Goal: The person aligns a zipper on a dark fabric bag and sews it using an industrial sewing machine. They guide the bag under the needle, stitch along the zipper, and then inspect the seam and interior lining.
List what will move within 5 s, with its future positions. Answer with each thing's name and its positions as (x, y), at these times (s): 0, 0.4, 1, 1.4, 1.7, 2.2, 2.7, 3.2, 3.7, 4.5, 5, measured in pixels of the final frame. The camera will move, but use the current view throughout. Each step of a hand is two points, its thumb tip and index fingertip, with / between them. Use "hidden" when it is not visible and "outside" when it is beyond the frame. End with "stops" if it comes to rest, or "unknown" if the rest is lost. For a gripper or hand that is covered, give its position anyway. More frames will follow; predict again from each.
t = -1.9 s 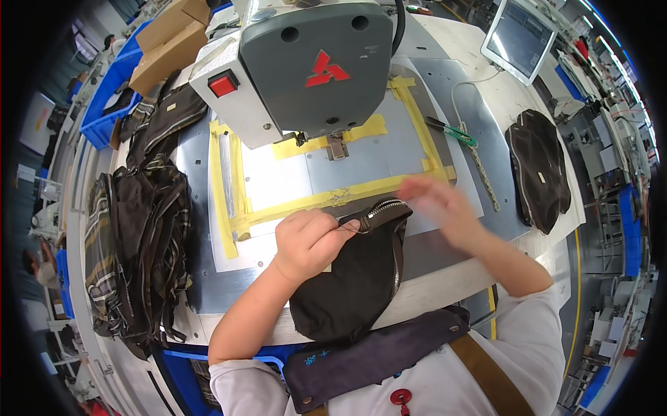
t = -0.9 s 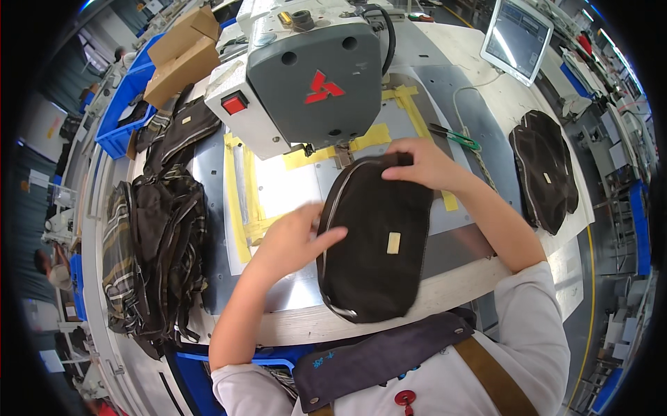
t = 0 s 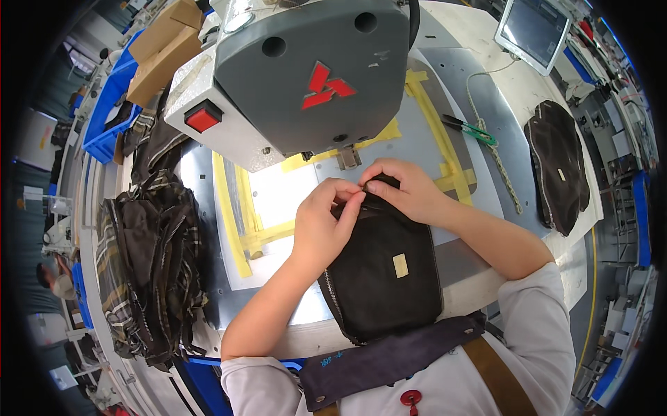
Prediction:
left hand: (366, 200)/(357, 196) (360, 197)/(354, 193) (359, 199)/(353, 194) (355, 200)/(351, 196) (348, 197)/(343, 193) (352, 198)/(348, 191) (354, 198)/(351, 188) (362, 214)/(366, 208) (353, 206)/(350, 199) (357, 207)/(353, 200) (362, 204)/(352, 204)
right hand: (371, 186)/(366, 184) (370, 188)/(365, 183) (370, 190)/(367, 185) (369, 197)/(364, 191) (376, 205)/(372, 200) (379, 202)/(375, 197) (375, 199)/(375, 197) (378, 193)/(379, 189) (373, 206)/(371, 198) (371, 201)/(376, 198) (370, 205)/(371, 192)

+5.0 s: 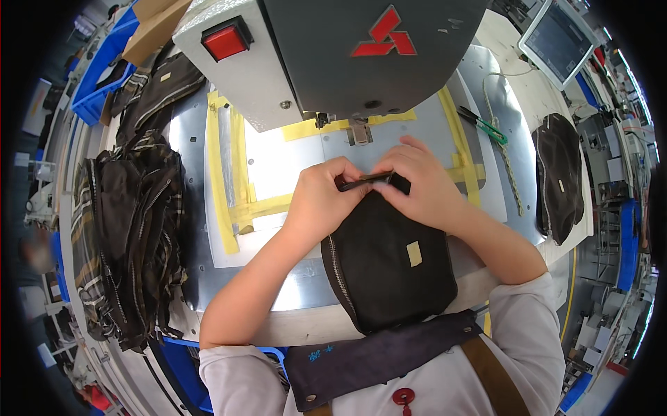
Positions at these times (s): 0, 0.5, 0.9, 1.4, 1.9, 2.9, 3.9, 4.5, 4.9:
dark zippered fabric bag: (389, 255) (392, 251) (391, 256) (389, 254) (390, 253) (383, 256) (383, 255) (374, 231) (382, 226)
left hand: (366, 185)/(356, 184) (360, 180)/(359, 180) (363, 185)/(361, 186) (367, 189)/(364, 181) (365, 193)/(366, 182) (371, 196)/(351, 193) (368, 188)/(355, 192) (342, 147)/(334, 146) (345, 139)/(339, 139)
right hand: (377, 187)/(379, 173) (379, 180)/(377, 171) (386, 185)/(389, 178) (380, 187)/(383, 174) (391, 203)/(396, 198) (378, 182)/(378, 177) (376, 180)/(380, 176) (365, 141)/(372, 139) (371, 138)/(376, 136)

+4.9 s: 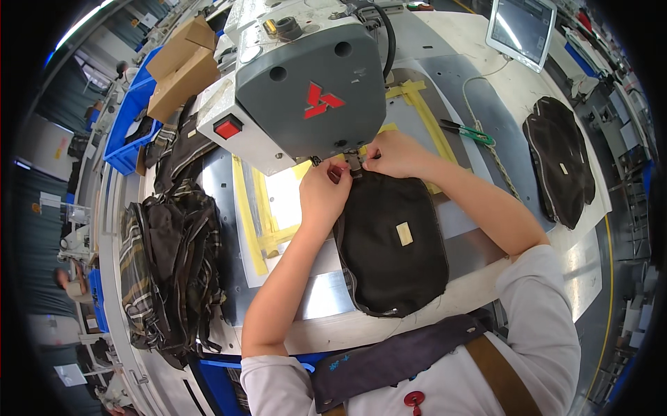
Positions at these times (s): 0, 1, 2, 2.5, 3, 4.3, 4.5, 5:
left hand: (346, 171)/(342, 172) (339, 173)/(345, 166) (339, 189)/(354, 172) (340, 191)/(354, 173) (368, 195)/(359, 169) (360, 201)/(356, 172) stops
right hand: (369, 166)/(374, 163) (365, 159)/(365, 151) (364, 163)/(369, 158) (365, 160)/(370, 154) (363, 158)/(369, 150) (381, 179)/(376, 168) stops

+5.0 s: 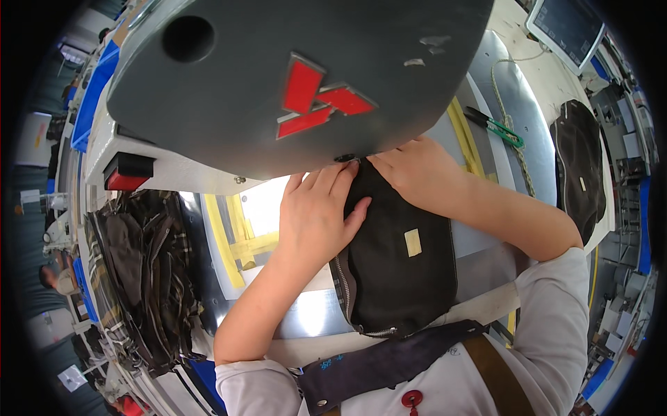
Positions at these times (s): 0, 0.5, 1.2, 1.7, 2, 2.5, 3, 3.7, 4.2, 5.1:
dark zippered fabric bag: (396, 252) (395, 246) (395, 244) (392, 251) (392, 250) (393, 245) (391, 242) (402, 291) (407, 299) (399, 301)
green thread snips: (495, 127) (495, 127) (495, 127) (495, 127) (495, 127) (495, 127) (495, 127) (495, 127) (491, 132) (431, 173)
left hand: (359, 201)/(352, 166) (356, 194)/(348, 162) (359, 191)/(355, 160) (356, 201)/(359, 176) (356, 198)/(358, 175) (354, 192)/(355, 168) (354, 189)/(353, 167) (372, 227)/(363, 212) (378, 246)/(381, 232) (381, 252)/(383, 240)
right hand: (389, 173)/(385, 161) (387, 162)/(385, 152) (389, 159)/(384, 148) (388, 174)/(374, 153) (389, 171)/(375, 150) (387, 163)/(374, 146) (389, 160)/(376, 145) (409, 238)/(395, 240) (486, 138)/(485, 122) (416, 185)/(418, 165)

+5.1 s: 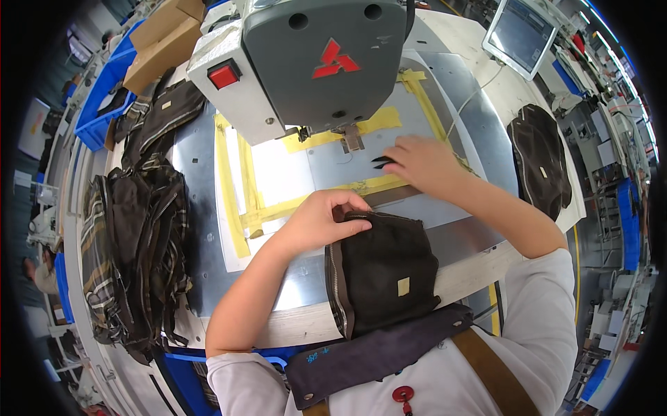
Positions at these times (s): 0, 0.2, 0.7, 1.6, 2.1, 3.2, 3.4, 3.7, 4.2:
dark zippered fabric bag: (380, 270) (386, 268) (394, 273) (407, 274) (378, 272) (378, 282) (378, 280) stops
green thread snips: (401, 162) (421, 150) stops
left hand: (362, 225)/(363, 215) (362, 216)/(360, 207) (361, 226)/(363, 217) (384, 263)/(369, 250) (377, 233)/(375, 236) (372, 231)/(382, 227) (374, 229)/(385, 227) (373, 227)/(384, 226) (375, 224)/(385, 221)
right hand: (389, 172)/(390, 156) (398, 208)/(390, 188) (405, 240)/(399, 235) (416, 235)/(416, 227) (388, 231)/(397, 231) (382, 251)/(391, 250) (386, 247)/(393, 245) (383, 240)/(401, 242) (389, 239)/(398, 241)

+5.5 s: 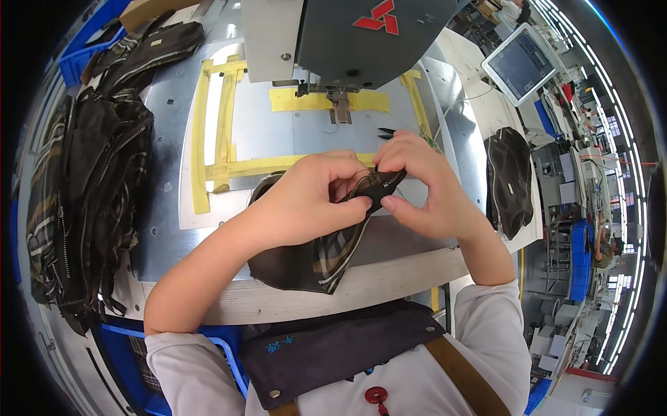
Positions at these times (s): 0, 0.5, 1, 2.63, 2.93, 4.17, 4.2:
dark zippered fabric bag: (318, 234) (326, 239) (318, 231) (360, 203) (362, 193) stops
left hand: (365, 207)/(355, 202) (366, 214)/(350, 209) (360, 220)/(345, 206) (373, 182)/(363, 181) (359, 169)/(362, 150) (360, 180)/(365, 168) (360, 179)/(366, 167)
right hand: (387, 199)/(387, 176) (385, 212)/(384, 194) (380, 213)/(393, 211) (406, 165)/(414, 144) (373, 183)/(379, 166) (374, 185)/(376, 176) (375, 185)/(376, 174)

